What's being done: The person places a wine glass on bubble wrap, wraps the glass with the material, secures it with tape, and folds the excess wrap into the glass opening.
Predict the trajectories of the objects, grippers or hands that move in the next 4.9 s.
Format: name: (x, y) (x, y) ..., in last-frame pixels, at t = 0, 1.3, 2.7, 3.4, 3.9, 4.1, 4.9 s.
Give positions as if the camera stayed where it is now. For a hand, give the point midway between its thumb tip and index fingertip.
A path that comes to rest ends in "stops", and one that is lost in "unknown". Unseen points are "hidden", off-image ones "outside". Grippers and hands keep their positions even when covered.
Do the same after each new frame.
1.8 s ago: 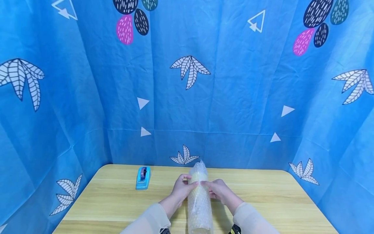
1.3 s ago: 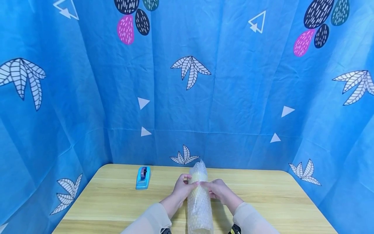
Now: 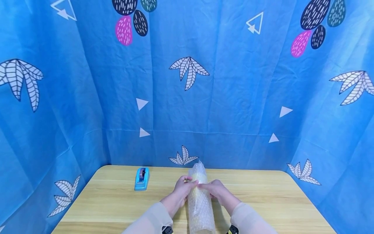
left hand: (193, 180) (191, 181) (178, 178) (152, 171) (138, 172) (136, 175) (136, 180)

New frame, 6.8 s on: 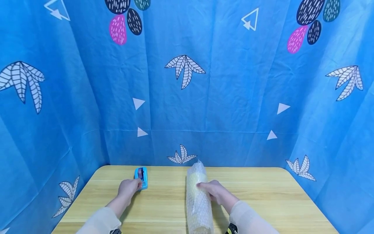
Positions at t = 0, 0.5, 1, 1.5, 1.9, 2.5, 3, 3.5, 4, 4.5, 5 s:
left hand: (136, 186) (139, 188) (140, 188) (141, 190) (145, 193) (153, 192) (161, 189) (171, 181) (185, 178) (194, 178) (195, 181)

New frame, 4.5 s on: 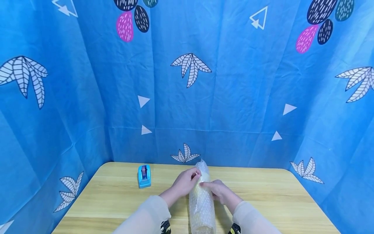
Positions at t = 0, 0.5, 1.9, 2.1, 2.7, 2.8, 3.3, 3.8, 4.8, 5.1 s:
right hand: (201, 188) (199, 188) (200, 188) (200, 188) (200, 188) (200, 188) (200, 188) (201, 187) (200, 176) (200, 176)

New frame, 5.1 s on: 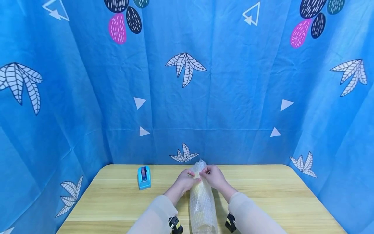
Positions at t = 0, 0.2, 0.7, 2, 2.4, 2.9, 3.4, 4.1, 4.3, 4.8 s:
bubble-wrapped yellow wine glass: (202, 197) (202, 197) (203, 197) (203, 196) (203, 196) (203, 192) (203, 184) (203, 176) stops
left hand: (195, 179) (195, 179) (195, 179) (192, 181) (191, 183) (192, 178) (192, 169) (192, 166) stops
right hand: (199, 175) (199, 176) (201, 173) (207, 175) (205, 182) (205, 176) (207, 166) stops

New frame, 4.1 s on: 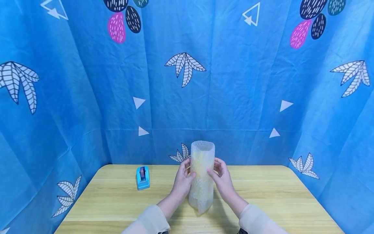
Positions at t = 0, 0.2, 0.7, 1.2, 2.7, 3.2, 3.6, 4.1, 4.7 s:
left hand: (191, 166) (191, 167) (193, 166) (195, 160) stops
right hand: (209, 164) (209, 166) (208, 167) (208, 165) (207, 158) (206, 158) (204, 158) (202, 161) (201, 166)

